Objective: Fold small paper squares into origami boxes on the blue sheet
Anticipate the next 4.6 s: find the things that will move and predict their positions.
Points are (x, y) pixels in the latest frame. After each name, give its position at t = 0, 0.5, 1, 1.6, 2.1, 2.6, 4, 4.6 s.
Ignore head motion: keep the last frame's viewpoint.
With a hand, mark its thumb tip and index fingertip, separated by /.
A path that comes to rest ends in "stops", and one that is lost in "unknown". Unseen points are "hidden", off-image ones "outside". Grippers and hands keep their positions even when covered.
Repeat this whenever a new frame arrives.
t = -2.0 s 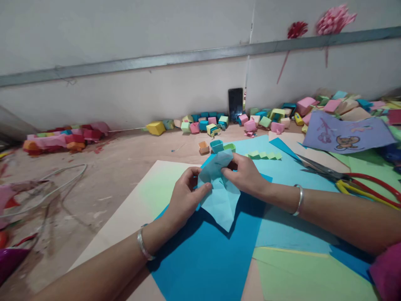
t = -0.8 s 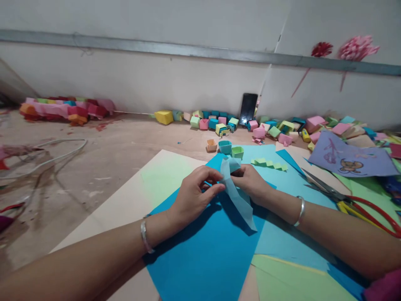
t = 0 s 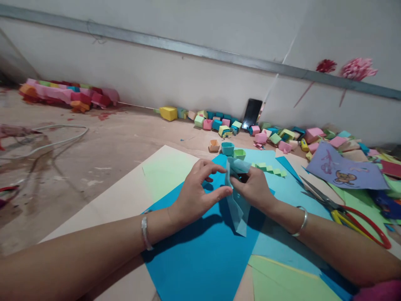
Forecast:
light blue origami paper: (237, 194) (222, 197) (222, 195) (230, 204) (236, 206) (238, 211) (246, 225) (244, 217)
left hand: (231, 188)/(227, 174) (219, 176)/(210, 176) (220, 175)/(227, 178) (224, 181)/(219, 179) (225, 183)/(221, 181) (229, 181)/(231, 188) (231, 183)/(228, 189) (227, 178)/(222, 184)
right hand: (231, 178)/(234, 181) (232, 175)/(235, 181) (232, 182)/(230, 182) (229, 181)/(223, 182) (229, 182)/(226, 183) (237, 181)/(229, 179) (241, 183)/(239, 186) (241, 190)/(235, 192)

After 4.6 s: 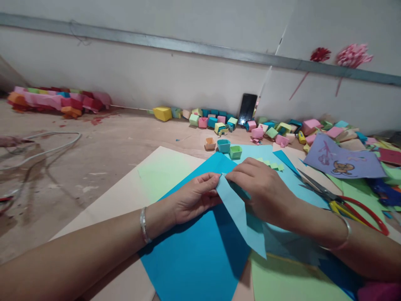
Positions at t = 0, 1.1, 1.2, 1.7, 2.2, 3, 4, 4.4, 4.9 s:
light blue origami paper: (240, 214) (241, 240) (239, 241) (223, 230) (223, 224) (216, 170) (217, 168) (219, 173) (218, 172)
left hand: (222, 176)/(218, 182) (231, 190)/(228, 193) (232, 189)/(229, 193) (231, 190)/(225, 203) (231, 188)/(232, 199) unknown
right hand: (236, 187)/(231, 189) (243, 193)/(239, 196) (245, 194)/(241, 197) (242, 194)/(240, 193) (238, 195)/(235, 193) (236, 177)/(237, 180) (229, 177)/(228, 177) (227, 176)/(224, 176) (224, 175)/(224, 171)

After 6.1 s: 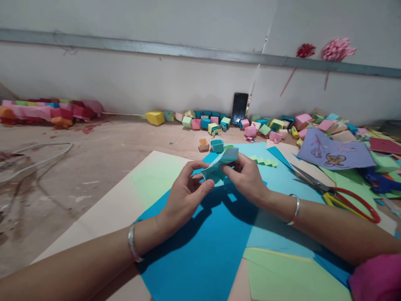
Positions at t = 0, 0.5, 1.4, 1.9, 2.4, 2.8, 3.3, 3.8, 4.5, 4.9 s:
light blue origami paper: (218, 168) (217, 171) (222, 183) (221, 183) (219, 184) (223, 185) (222, 183) (218, 190) (204, 176) (208, 183)
left hand: (216, 181)/(208, 169) (216, 185)/(211, 175) (214, 178)/(211, 175) (210, 172)/(214, 172) (213, 173)/(217, 175) (218, 189)/(215, 177) (214, 180)/(210, 178) (213, 191)/(216, 184) (203, 172)/(204, 169) (208, 178)/(210, 178)
right hand: (223, 167)/(222, 165) (221, 176)/(215, 168) (217, 180)/(211, 175) (219, 177)/(215, 176) (216, 179)/(211, 175) (220, 177)/(214, 177) (219, 178)/(215, 175) (224, 184)/(221, 185) (216, 173)/(213, 174) (218, 174)/(215, 179)

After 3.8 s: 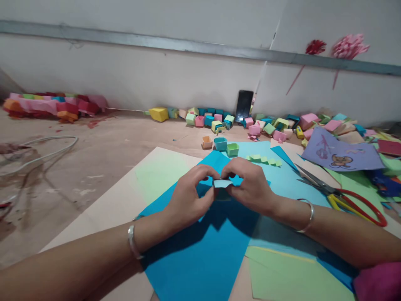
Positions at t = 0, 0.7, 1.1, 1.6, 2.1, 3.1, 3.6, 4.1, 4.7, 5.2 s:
light blue origami paper: (222, 188) (208, 174) (211, 180) (212, 185) (215, 188) (214, 194) (215, 197) (213, 181) stops
left hand: (216, 188)/(220, 182) (207, 170)/(208, 167) (212, 175)/(214, 176) (214, 184)/(211, 185) (206, 189)/(214, 186) (201, 190)/(210, 191) (204, 190)/(214, 191) (214, 182)/(216, 169) (216, 186)/(218, 166) (212, 181)/(218, 173)
right hand: (227, 182)/(225, 183) (220, 171)/(217, 172) (222, 172)/(219, 176) (226, 187)/(222, 185) (226, 186)/(223, 184) (217, 186)/(220, 194) (219, 187)/(221, 194) (222, 174)/(223, 181) (222, 176)/(223, 182) (225, 178)/(225, 187)

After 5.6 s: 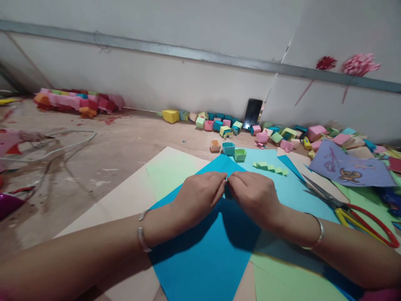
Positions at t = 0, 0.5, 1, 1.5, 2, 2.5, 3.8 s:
light blue origami paper: (226, 185) (227, 189) (219, 192) (223, 193) (221, 192) (224, 195) (216, 178)
left hand: (225, 185)/(227, 185) (226, 175)/(229, 173) (223, 167)/(237, 192) (233, 178)/(239, 198) (222, 170)/(236, 196) (223, 171)/(240, 202) (210, 158)/(230, 170)
right hand: (234, 180)/(236, 193) (239, 182)/(237, 188) (232, 182)/(224, 183) (237, 188)/(234, 192) (230, 185)/(231, 192) (231, 182)/(232, 192) (227, 181)/(225, 184)

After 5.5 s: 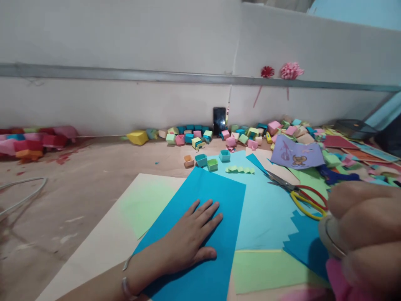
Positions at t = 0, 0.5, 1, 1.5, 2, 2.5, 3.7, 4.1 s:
red and yellow scissors: (295, 189) (295, 189) (295, 189) (316, 189) (367, 224) (368, 229) stops
peach paper square: (283, 174) (283, 174) (283, 174) (283, 174) (283, 174) (278, 170) (294, 152) (237, 191)
left hand: (217, 260)/(226, 217) (216, 253)/(227, 217) (213, 248)/(227, 215) (214, 247)/(229, 215) (216, 247)/(231, 215) (212, 247)/(225, 215) (213, 248)/(227, 216) (214, 216)/(215, 201)

